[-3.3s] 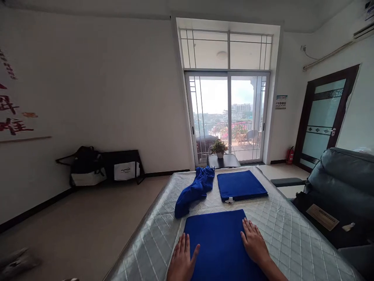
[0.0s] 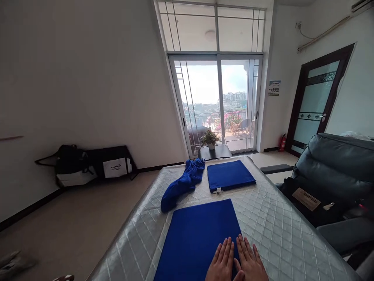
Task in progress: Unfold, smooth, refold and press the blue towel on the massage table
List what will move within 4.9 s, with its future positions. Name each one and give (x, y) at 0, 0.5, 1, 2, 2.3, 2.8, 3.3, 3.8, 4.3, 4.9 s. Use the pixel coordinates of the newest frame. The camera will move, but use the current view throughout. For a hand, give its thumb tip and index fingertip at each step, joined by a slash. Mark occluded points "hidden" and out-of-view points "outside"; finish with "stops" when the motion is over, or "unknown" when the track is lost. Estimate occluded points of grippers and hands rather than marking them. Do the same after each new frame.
left hand: (238, 270)/(236, 244) (199, 273)/(196, 248) (174, 277)/(167, 254) (173, 279)/(168, 254) (184, 264)/(180, 242) (230, 235)/(227, 218) (184, 233)/(179, 222) (184, 231)/(176, 221) (185, 231)/(176, 221) (185, 228)/(177, 219)
right hand: (234, 258)/(235, 241) (233, 258)/(236, 240) (235, 258)/(237, 239) (227, 232)/(231, 218) (228, 231)/(232, 218) (230, 232)/(231, 219) (229, 231)/(232, 218) (230, 230)/(232, 217) (228, 214)/(230, 204) (228, 214)/(229, 204)

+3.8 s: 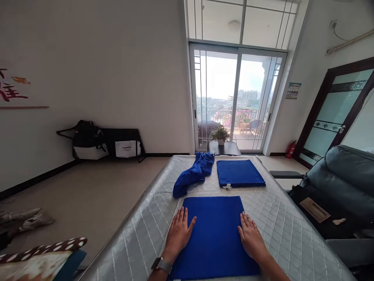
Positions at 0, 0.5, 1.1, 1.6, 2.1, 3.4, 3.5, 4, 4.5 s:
left hand: (194, 220)/(186, 209) (194, 220)/(186, 209) (194, 217)/(187, 207) (243, 214)/(241, 204) (214, 212)/(211, 202) (196, 209)/(188, 200) (195, 210)/(189, 201) (223, 209)/(219, 198) (226, 208)/(226, 199)
right hand: (239, 226)/(241, 214) (237, 212)/(239, 202) (237, 211)/(237, 202) (236, 215)/(236, 202) (236, 211)/(238, 201) (234, 207)/(237, 197) stops

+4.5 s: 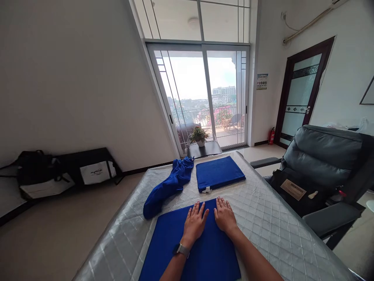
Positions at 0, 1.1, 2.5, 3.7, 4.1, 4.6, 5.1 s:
left hand: (206, 214)/(205, 204) (171, 223)/(163, 215) (218, 222)/(215, 208) (169, 233)/(167, 220) (170, 232)/(166, 220) (171, 233)/(166, 221) (205, 216)/(201, 206)
right hand: (215, 210)/(217, 199) (215, 210)/(217, 199) (215, 219)/(215, 207) (215, 218)/(217, 206) (214, 210)/(216, 199) stops

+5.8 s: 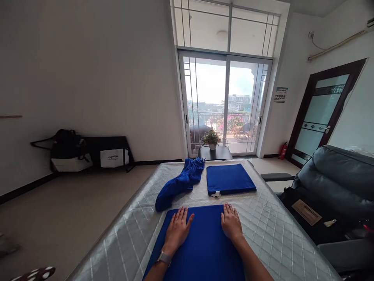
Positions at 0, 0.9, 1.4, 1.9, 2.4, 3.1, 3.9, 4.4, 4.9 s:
left hand: (190, 220)/(191, 211) (179, 219)/(171, 211) (179, 219)/(171, 210) (220, 232)/(218, 217) (212, 225)/(208, 212) (178, 225)/(170, 214) (177, 225)/(169, 216) (229, 216)/(229, 207) (202, 216)/(200, 206)
right hand: (223, 214)/(224, 204) (223, 214)/(224, 203) (224, 224)/(226, 211) (224, 225)/(225, 212) (224, 223)/(226, 211) (223, 224)/(226, 211) (223, 215)/(226, 205) (227, 219)/(225, 207) (224, 215)/(225, 205)

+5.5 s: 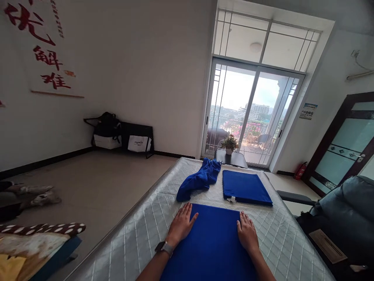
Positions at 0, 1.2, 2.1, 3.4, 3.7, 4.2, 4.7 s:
left hand: (197, 216)/(192, 204) (210, 227)/(208, 214) (198, 233)/(194, 218) (207, 240)/(204, 220) (244, 254)/(245, 234) (213, 245)/(211, 226) (191, 244)/(188, 227)
right hand: (239, 224)/(241, 213) (238, 234)/(241, 222) (238, 234)/(240, 222) (239, 249)/(241, 234) (241, 254)/(239, 235) (239, 249)/(241, 234) (239, 249)/(241, 234)

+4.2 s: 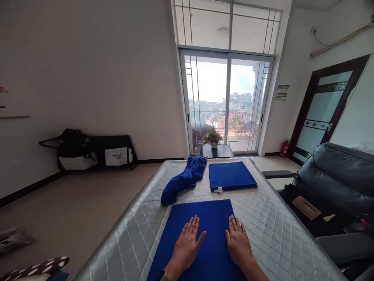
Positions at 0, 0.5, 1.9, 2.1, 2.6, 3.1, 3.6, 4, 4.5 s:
left hand: (203, 235)/(200, 219) (182, 241)/(177, 226) (224, 250)/(223, 229) (191, 253)/(189, 232) (172, 256)/(170, 237) outside/(232, 251) (188, 280)/(185, 254) outside/(167, 259) outside/(168, 259)
right hand: (227, 232)/(229, 218) (227, 232)/(229, 218) (231, 248)/(231, 231) (230, 247)/(232, 231) (230, 254)/(232, 236) (230, 269)/(230, 250) (229, 268)/(231, 249) (231, 267)/(233, 248) (226, 235)/(228, 220)

